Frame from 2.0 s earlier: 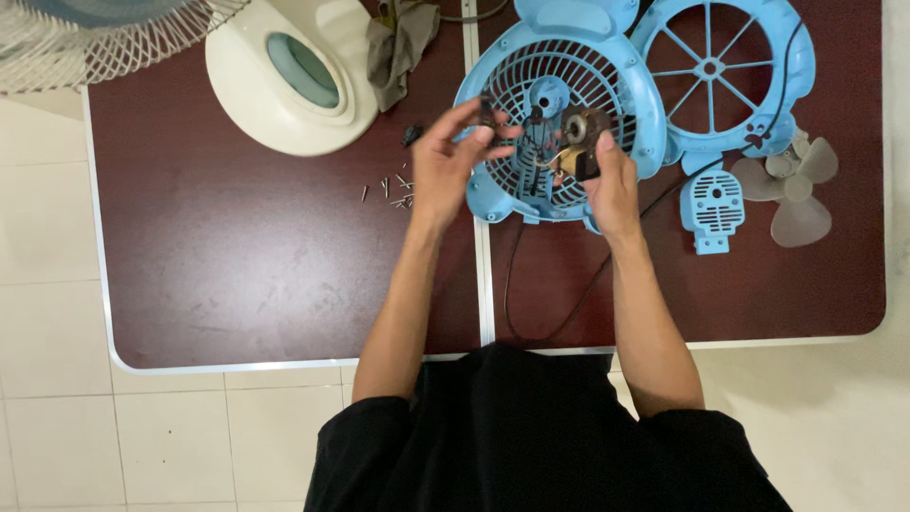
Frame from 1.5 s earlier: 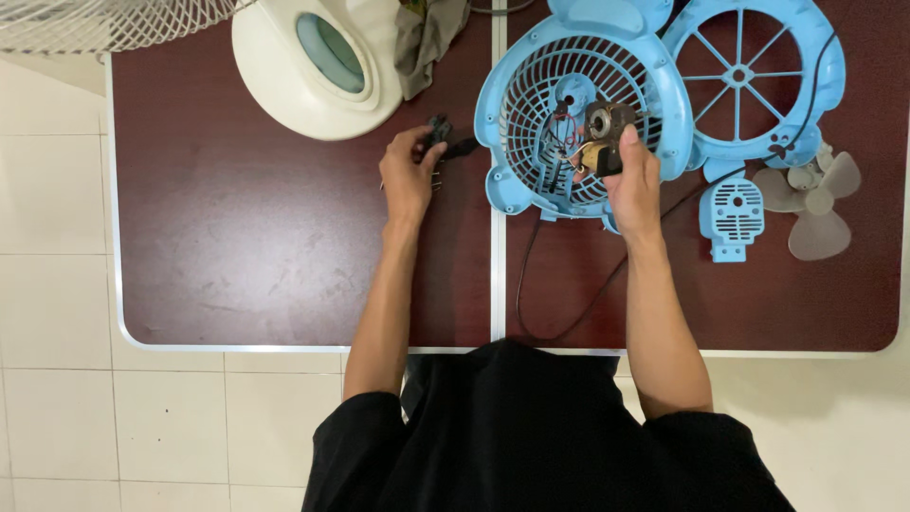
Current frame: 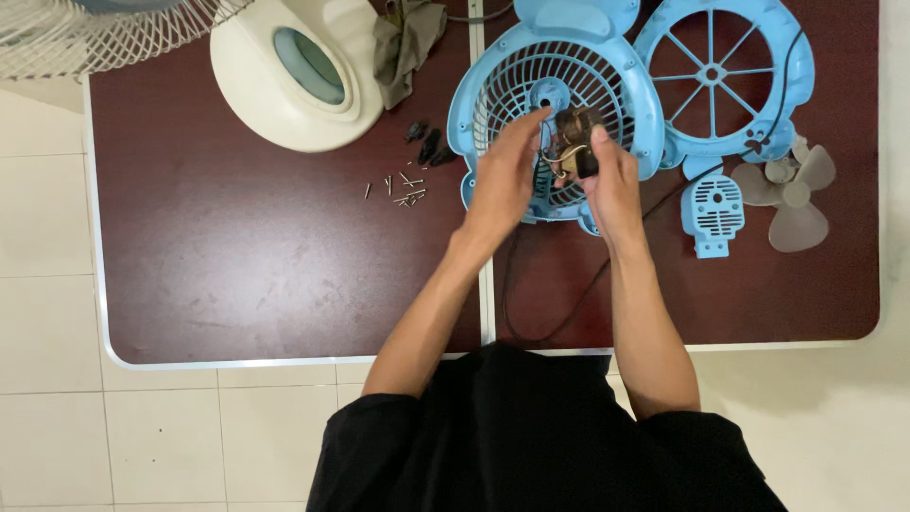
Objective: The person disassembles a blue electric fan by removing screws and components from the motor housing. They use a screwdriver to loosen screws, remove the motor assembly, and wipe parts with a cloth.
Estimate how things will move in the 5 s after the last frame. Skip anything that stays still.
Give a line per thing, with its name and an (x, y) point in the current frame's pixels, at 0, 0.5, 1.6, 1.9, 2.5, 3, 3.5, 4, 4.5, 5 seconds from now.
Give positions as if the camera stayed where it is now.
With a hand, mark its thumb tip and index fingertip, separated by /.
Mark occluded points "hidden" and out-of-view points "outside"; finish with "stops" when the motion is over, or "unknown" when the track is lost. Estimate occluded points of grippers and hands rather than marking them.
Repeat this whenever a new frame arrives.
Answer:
motor stator with copper coil: (574, 142) (598, 129) (594, 121) (595, 124) (595, 126) (592, 128) (602, 123) (610, 122) (601, 129) (619, 127)
metal rotor with shaft: hidden hidden (498, 115) (483, 119) (428, 171) (429, 182) (435, 175) (458, 197) stops
blue fan housing with grille: (557, 117) (557, 117) (557, 117) (557, 117) (557, 117) (557, 117) (557, 117) (571, 115) (584, 104) (579, 114)
left hand: (533, 139)/(545, 109) (507, 162)/(518, 150) (493, 113)/(503, 87) (482, 127)/(494, 104) (436, 169)/(434, 150) (448, 178)/(437, 168) (455, 166)/(436, 148) (496, 165)/(463, 125) (512, 163)/(468, 122) (566, 189)/(559, 185)
right hand: (602, 132)/(571, 133) (629, 119)/(593, 106) (575, 137)/(612, 89) (582, 131)/(618, 95) (573, 132)/(612, 99) (572, 135)/(611, 100) (578, 130)/(619, 94) (588, 130)/(627, 92) (572, 144)/(619, 103) (599, 136)/(640, 96)

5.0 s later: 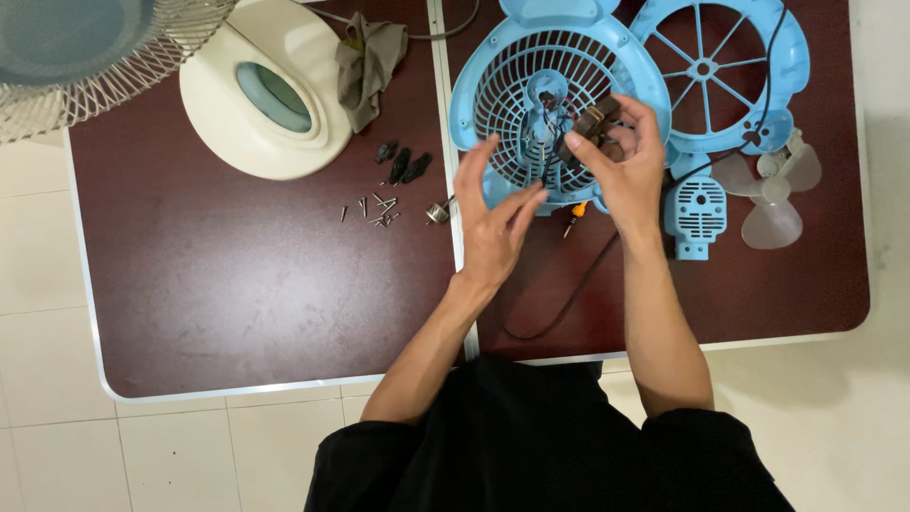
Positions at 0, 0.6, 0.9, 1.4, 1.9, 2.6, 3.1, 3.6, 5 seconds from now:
motor stator with copper coil: (593, 131) (563, 133) (550, 137) (536, 129) (486, 119) (434, 137) (436, 139) (486, 167) (574, 169)
grey-green cloth: (370, 68) (370, 68) (370, 68) (370, 68) (370, 68) (370, 68) (352, 75) (558, 61) (661, 103)
left hand: (541, 198)/(534, 193) (549, 167)/(546, 131) (530, 159)/(526, 117) (522, 156)/(514, 126) (467, 147)/(459, 119) (420, 161)/(414, 144) (424, 164)/(416, 145) (469, 183)/(460, 157) (549, 179)/(552, 151)
right hand: (573, 142)/(612, 98) (567, 145)/(592, 104) (627, 91)/(613, 101) (350, 92)/(355, 84) (455, 29)/(456, 17) (391, 58)/(359, 13) (395, 49)/(394, 32) (597, 47)/(622, 37) (692, 124)/(688, 124)

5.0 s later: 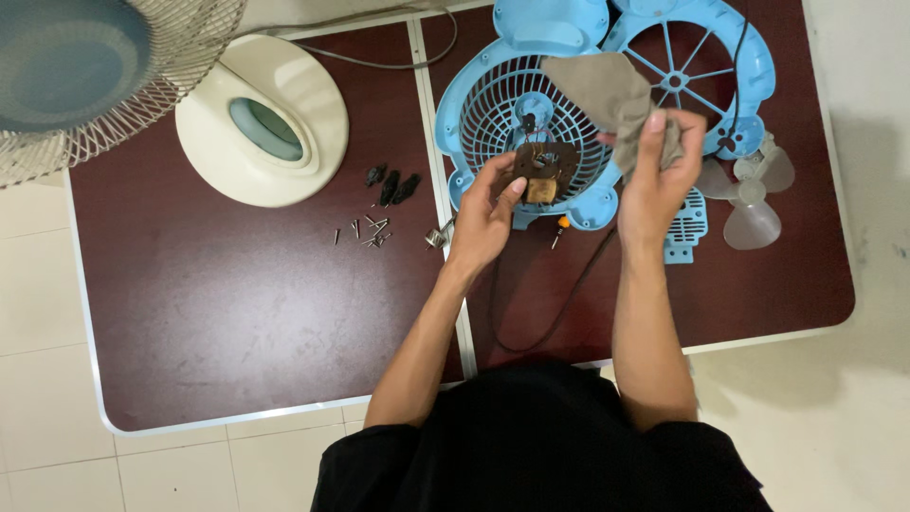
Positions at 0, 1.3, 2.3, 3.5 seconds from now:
motor stator with copper coil: (545, 171) (524, 155) (549, 177) (530, 176)
grey-green cloth: (614, 102) (648, 117) (608, 158) (582, 162)
left hand: (521, 182)/(522, 155) (505, 164)/(506, 133) (534, 189)/(533, 156) (514, 187)/(512, 157)
right hand: (649, 121)/(647, 121) (658, 132)/(672, 112) (593, 145)/(584, 144) (563, 162)/(563, 149)

